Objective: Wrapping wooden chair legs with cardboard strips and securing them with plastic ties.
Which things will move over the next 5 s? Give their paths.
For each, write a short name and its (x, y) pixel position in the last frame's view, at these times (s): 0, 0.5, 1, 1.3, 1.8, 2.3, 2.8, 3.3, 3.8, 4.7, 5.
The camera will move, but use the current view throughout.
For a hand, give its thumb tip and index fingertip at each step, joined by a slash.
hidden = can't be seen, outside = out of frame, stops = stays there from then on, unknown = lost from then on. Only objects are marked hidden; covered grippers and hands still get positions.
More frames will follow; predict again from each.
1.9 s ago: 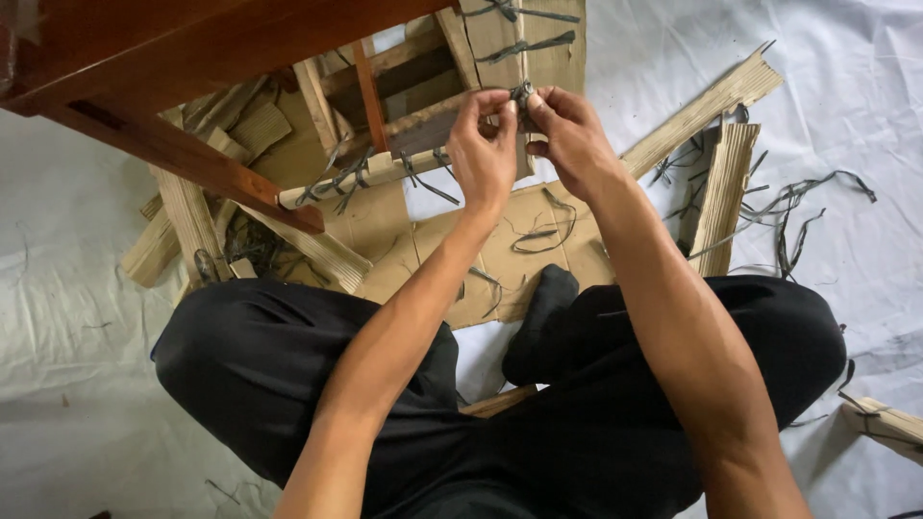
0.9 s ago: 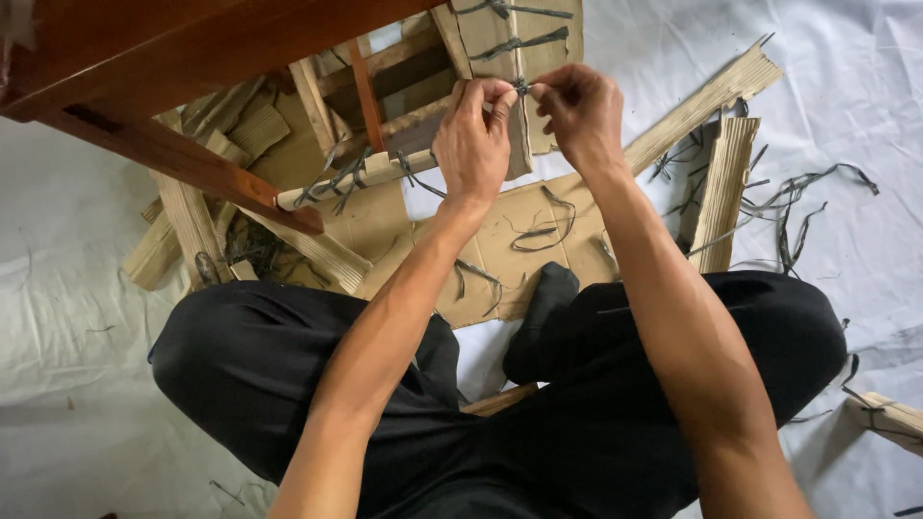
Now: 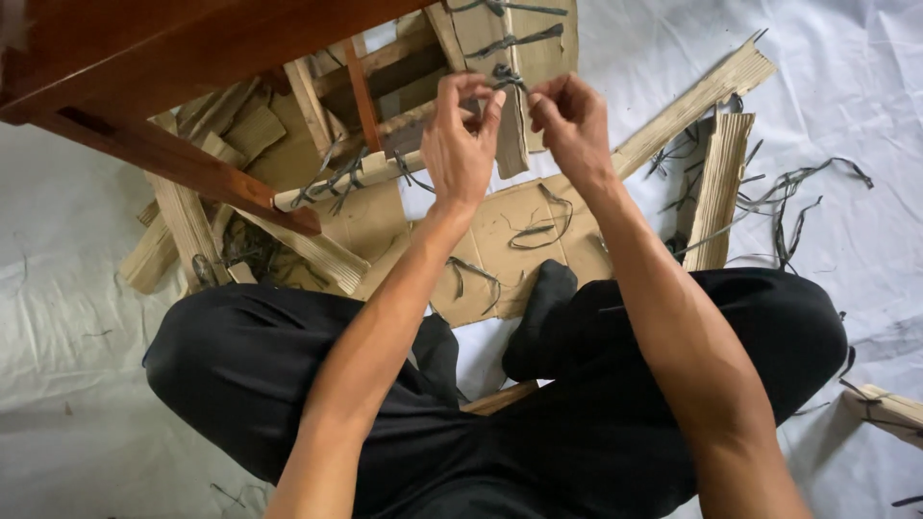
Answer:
dark grey plastic tie: (542, 226) (542, 226) (542, 226) (542, 226) (542, 226) (542, 226) (558, 231) (552, 192) (455, 275) (491, 74) (463, 46)
left hand: (500, 94)/(486, 86) (522, 96)/(535, 87) (527, 94)/(536, 108) (533, 89)/(542, 109) (519, 82)/(525, 86) (487, 218)/(487, 226) (474, 258)/(475, 260) (483, 235)/(486, 234) (466, 219)/(477, 219) (473, 88)/(484, 41) (466, 87)/(469, 78)
right hand: (534, 96)/(534, 98) (541, 100)/(546, 108) (546, 93)/(550, 103) (547, 96)/(552, 104) (544, 99)/(553, 108) (575, 195)/(577, 195) (561, 223)/(568, 215) (555, 170)/(559, 165) (476, 241)/(483, 236) (551, 84)/(544, 81) (505, 89)/(502, 79)

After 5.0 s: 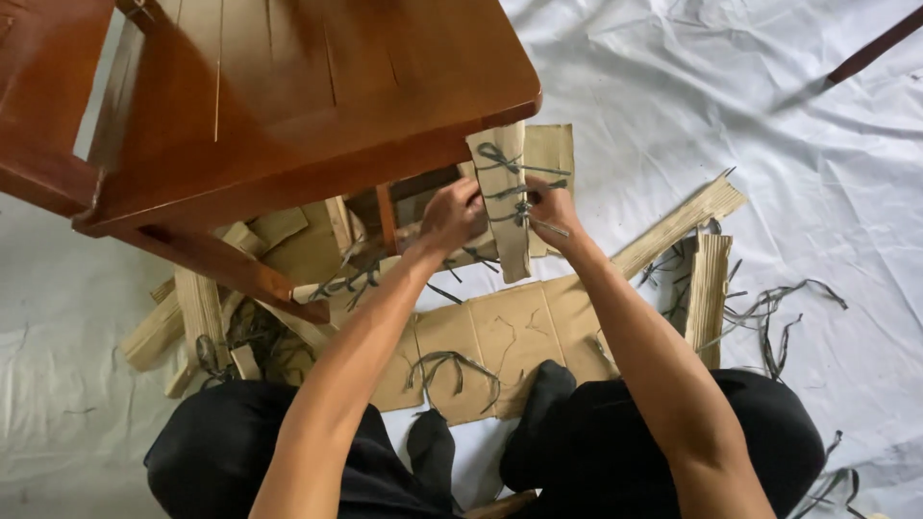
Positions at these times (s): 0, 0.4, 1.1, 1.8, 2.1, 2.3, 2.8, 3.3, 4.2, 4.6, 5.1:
dark grey plastic tie: (505, 205) (499, 236) (528, 329) (562, 284) (589, 280) (592, 279) (563, 270) (563, 264) (564, 264) (562, 257) (575, 279)
left hand: (484, 199)/(487, 193) (465, 215)/(463, 214) (495, 270)/(492, 267) (521, 272)/(524, 260) (543, 256)/(537, 252) (541, 252)/(539, 247) (515, 236)/(512, 233) (520, 227)/(522, 237) (508, 241)/(507, 241) (505, 241)/(503, 242) (520, 247)/(518, 246)
right hand: (516, 201)/(514, 193) (539, 219)/(544, 218) (538, 267)/(541, 263) (526, 241)/(526, 229) (526, 245)/(521, 228) (523, 245)/(519, 231) (528, 243)/(526, 236) (535, 246)/(538, 239) (544, 221)/(538, 221) (540, 218)/(536, 225) (549, 229)/(546, 233)

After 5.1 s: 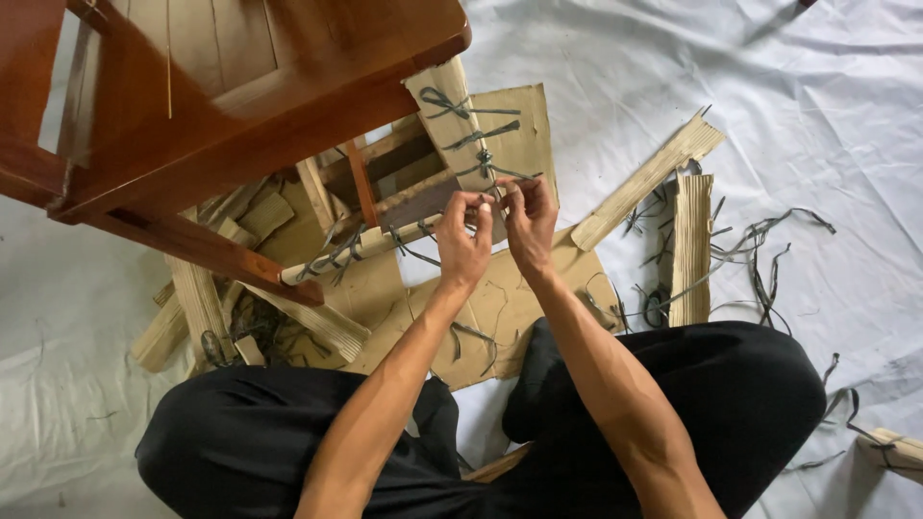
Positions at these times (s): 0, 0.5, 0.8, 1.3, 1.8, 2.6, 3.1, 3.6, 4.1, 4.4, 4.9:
dark grey plastic tie: (495, 193) (497, 190) (495, 187) (478, 188) (477, 192) (470, 191) (467, 189) (472, 191) (455, 177) stops
dark grey plastic tie: (463, 327) (463, 327) (463, 327) (463, 327) (463, 327) (463, 327) (463, 327) (463, 327) (463, 327) (463, 327) (412, 295)
left hand: (484, 202)/(482, 201) (498, 197)/(491, 191) (491, 197)/(495, 178) (476, 196)/(471, 203) (483, 201)/(484, 189) (483, 187)/(480, 188) (474, 184)/(477, 189) (465, 188)/(467, 196) (431, 313)/(425, 312) (431, 322)/(428, 320) (442, 324)/(432, 316)
right hand: (512, 182)/(510, 186) (498, 191)/(496, 181) (496, 191)/(492, 188) (493, 183)/(485, 189) (494, 194)/(492, 196) (491, 192)/(497, 188) (491, 191)/(490, 186) (505, 186)/(510, 180) (530, 257)/(536, 256) (485, 301)/(485, 299) (477, 330)/(473, 306)

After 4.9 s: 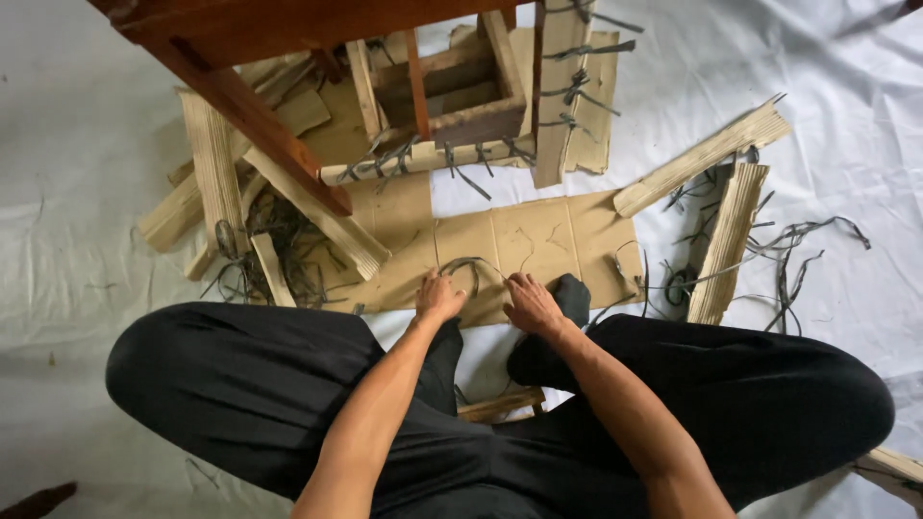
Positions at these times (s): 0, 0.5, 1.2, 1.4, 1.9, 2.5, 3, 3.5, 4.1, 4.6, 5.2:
dark grey plastic tie: (470, 261) (492, 332) (592, 287) (642, 191) (603, 83) (628, 173) (613, 218) (593, 207) (595, 195) (620, 194) (610, 213)
left hand: (464, 292)/(453, 281) (477, 250)/(487, 258) (530, 266)/(526, 266) (510, 194)/(505, 199) (528, 132)/(524, 132) (529, 187)/(522, 184) (531, 214)/(527, 211) (553, 220)/(558, 208) (557, 183)/(558, 179) (551, 190)/(545, 186) (564, 210)/(553, 183)
right hand: (504, 306)/(505, 282) (485, 316)/(484, 299) (569, 240)/(555, 243) (614, 191)/(611, 194) (562, 143)/(559, 145) (577, 202)/(581, 200) (569, 195)/(571, 188) (572, 190)/(575, 178) (569, 194)/(566, 188) (566, 202)/(562, 195) (569, 189)/(567, 185)

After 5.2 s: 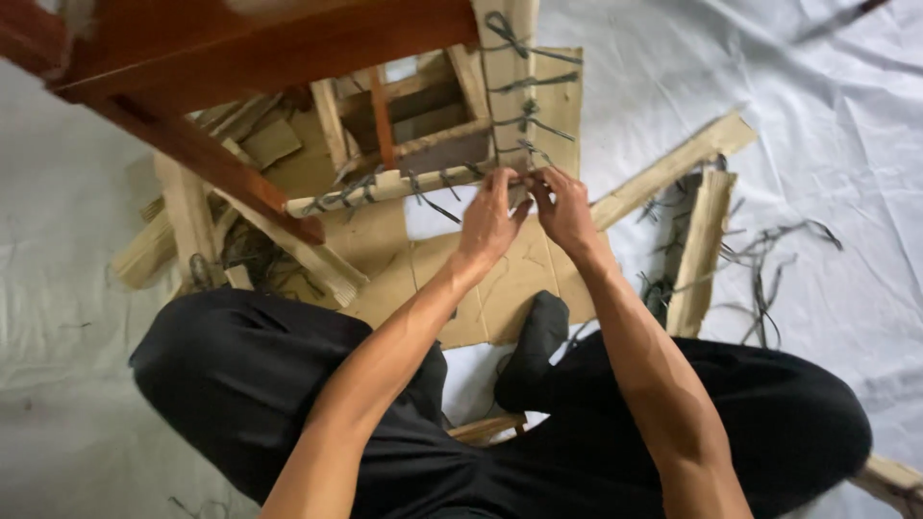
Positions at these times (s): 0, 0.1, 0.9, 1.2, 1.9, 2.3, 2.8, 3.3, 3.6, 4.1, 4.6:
left hand: (528, 198)/(515, 172) (529, 196)/(519, 175) (533, 196)/(528, 192) (518, 180)/(519, 172) (531, 172)/(521, 190) (524, 175)/(522, 180) (515, 183)/(515, 186) (534, 192)/(527, 195) (516, 181)/(519, 187) (526, 177)/(526, 182) (526, 181)/(526, 187)
right hand: (531, 178)/(530, 174) (534, 179)/(532, 175) (544, 186)/(542, 181) (538, 187)/(542, 185) (537, 188)/(539, 186) (549, 168)/(548, 170) (551, 162)/(556, 158) (530, 192)/(537, 175) (537, 185)/(537, 176) (540, 186)/(541, 181) (541, 174)/(546, 173)

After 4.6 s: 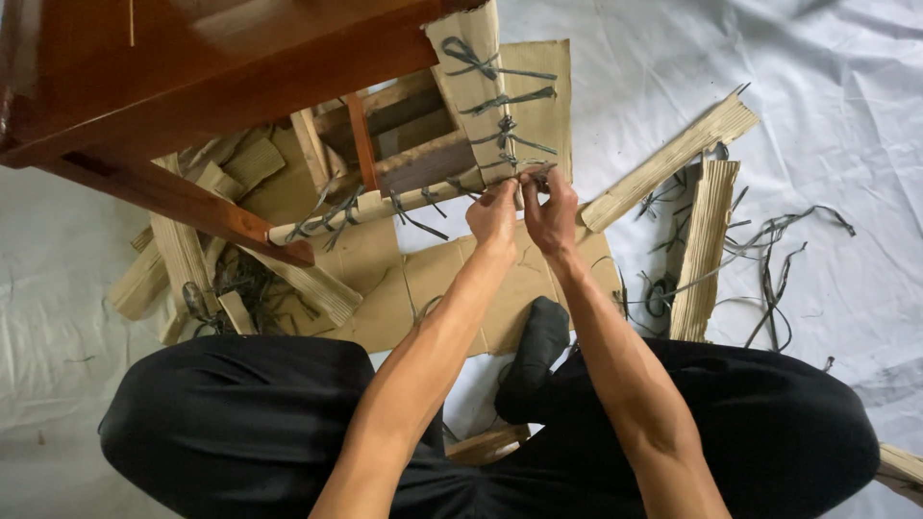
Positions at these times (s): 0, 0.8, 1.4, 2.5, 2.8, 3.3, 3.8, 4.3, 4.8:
left hand: (511, 183)/(512, 188) (508, 182)/(511, 188) (508, 181)/(508, 187) (506, 183)/(505, 190) (506, 183)/(511, 191) (506, 190)/(501, 179) (506, 191)/(503, 186) (503, 189)/(498, 190) (498, 190)/(493, 191)
right hand: (524, 177)/(529, 175) (520, 179)/(518, 182) (524, 178)/(521, 182) (520, 180)/(513, 187) (521, 180)/(515, 188) (518, 180)/(508, 185) (516, 186)/(512, 187) (516, 190)/(511, 186) (523, 173)/(524, 172)

